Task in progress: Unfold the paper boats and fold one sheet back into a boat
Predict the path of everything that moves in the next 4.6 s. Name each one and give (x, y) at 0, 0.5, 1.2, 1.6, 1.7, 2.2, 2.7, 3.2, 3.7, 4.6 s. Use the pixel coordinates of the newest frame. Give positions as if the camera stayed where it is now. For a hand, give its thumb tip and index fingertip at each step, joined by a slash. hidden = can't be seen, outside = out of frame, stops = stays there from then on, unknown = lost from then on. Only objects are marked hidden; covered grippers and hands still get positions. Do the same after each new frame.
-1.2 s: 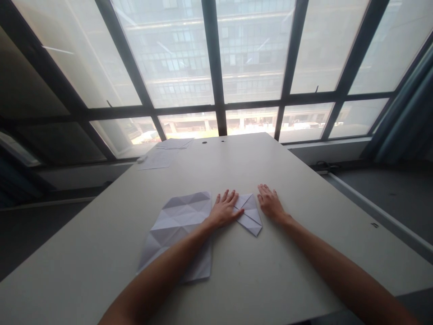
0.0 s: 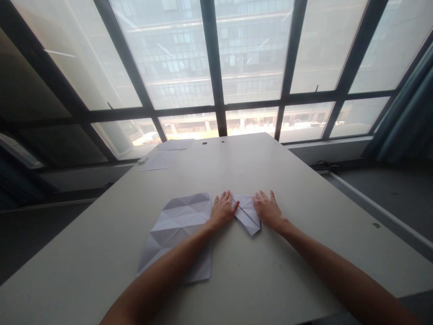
folded white paper: (246, 213) (244, 215) (243, 203) stops
left hand: (239, 202)/(233, 193) (239, 206)/(239, 197) (233, 204)/(237, 198) (239, 210)/(248, 201) (242, 212)/(249, 202) (246, 217)/(253, 207) (246, 217)/(253, 209) (246, 214)/(253, 213) (242, 207)/(243, 203) (244, 210)/(238, 195)
right hand: (256, 203)/(252, 199) (249, 207)/(248, 208) (244, 212)/(247, 216) (245, 210)/(241, 211) (248, 206)/(246, 207) (255, 200)/(254, 190) (256, 200)/(253, 188) (253, 205)/(247, 202) (244, 211)/(244, 198) (249, 204)/(251, 194)

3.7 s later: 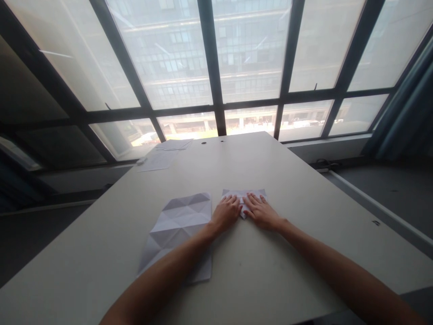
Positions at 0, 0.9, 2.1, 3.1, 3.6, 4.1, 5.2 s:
folded white paper: (244, 200) (245, 200) (245, 201) (245, 202) (244, 199) (245, 194) (243, 191)
left hand: (243, 207)/(243, 202) (244, 210)/(238, 195) (234, 202)/(239, 198) (233, 202)/(232, 197) (233, 196)/(230, 185) (229, 191)/(226, 185) (225, 197)/(231, 194)
right hand: (245, 211)/(244, 198) (249, 204)/(251, 193) (256, 200)/(259, 189) (262, 198)/(258, 187) (259, 193)/(259, 185) (266, 185)/(268, 176) (260, 192)/(256, 193)

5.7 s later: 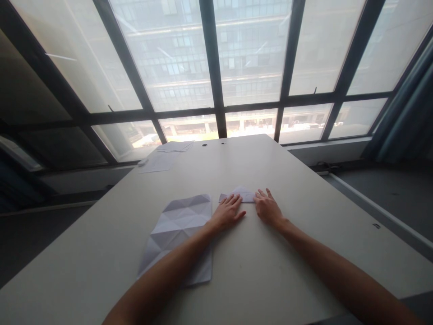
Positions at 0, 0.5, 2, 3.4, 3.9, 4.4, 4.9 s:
left hand: (245, 212)/(244, 198) (247, 216)/(247, 198) (247, 215)/(245, 199) (247, 215)/(244, 198) (246, 215)/(246, 199) (248, 216)/(247, 198) (240, 207)/(229, 196)
right hand: (257, 203)/(251, 199) (241, 211)/(243, 198) (246, 210)/(246, 198) (246, 210)/(243, 199) (247, 206)/(244, 196) (245, 207)/(243, 197) (254, 203)/(257, 192)

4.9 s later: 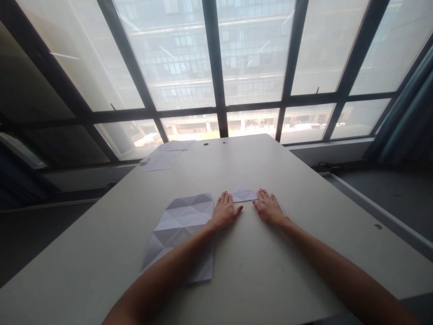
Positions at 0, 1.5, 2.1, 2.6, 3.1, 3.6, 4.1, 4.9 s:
folded white paper: (244, 195) (245, 194) (246, 196) (242, 198) (245, 197) (244, 205) (241, 209) (245, 198)
left hand: (242, 206)/(231, 195) (234, 201)/(236, 199) (238, 196)/(241, 193) (234, 192)/(236, 188) (231, 193)/(236, 190) (244, 201)/(244, 199) (238, 192)/(239, 199) (239, 197)/(238, 190)
right hand: (255, 202)/(258, 192) (253, 197)/(257, 183) (252, 196)/(265, 180) (254, 195)/(249, 190) (260, 195)/(253, 190) (254, 197)/(251, 196) (251, 200)/(250, 195) (255, 194)/(256, 186)

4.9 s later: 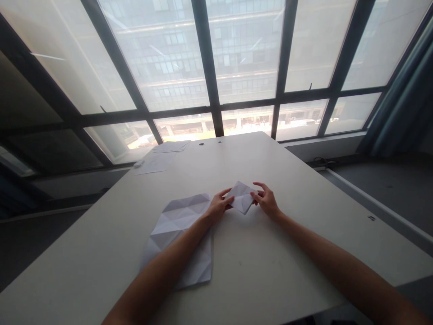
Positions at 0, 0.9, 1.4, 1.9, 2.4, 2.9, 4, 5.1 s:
folded white paper: (242, 197) (244, 198) (243, 195) (243, 195) (240, 191) (243, 189) (252, 208) (245, 213)
left hand: (236, 197)/(235, 189) (242, 208)/(242, 207) (242, 204)/(242, 206) (243, 204)/(242, 201) (235, 196)/(217, 180) (238, 196)/(240, 198) (239, 210)/(248, 199) (242, 201)/(242, 202)
right hand: (251, 192)/(253, 184) (248, 197)/(250, 184) (244, 205)/(252, 181) (242, 204)/(251, 180) (246, 199)/(256, 179) (248, 196)/(256, 180) (255, 191)/(252, 195) (246, 200)/(248, 203)

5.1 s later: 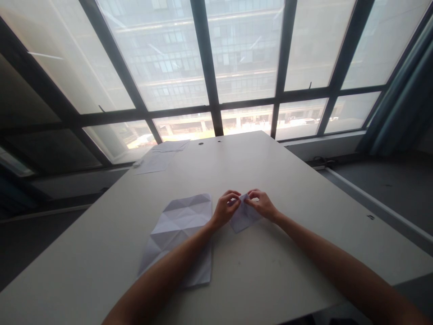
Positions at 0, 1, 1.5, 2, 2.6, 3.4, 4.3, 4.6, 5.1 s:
folded white paper: (245, 212) (243, 217) (244, 217) (244, 220) (242, 211) (243, 201) (245, 203) stops
left hand: (241, 200)/(242, 202) (243, 202)/(242, 198) (243, 204)/(242, 207) (245, 208)/(243, 208) (242, 202)/(241, 200) (245, 214)/(250, 205) (243, 210)/(244, 196) (243, 210)/(249, 198) (245, 213)/(253, 204)
right hand: (245, 199)/(248, 203) (243, 204)/(241, 195) (244, 205)/(248, 208) (242, 204)/(247, 208) (244, 199)/(245, 201) (248, 205)/(244, 208) (250, 202)/(245, 193) (249, 205)/(242, 198) (248, 197)/(245, 193)

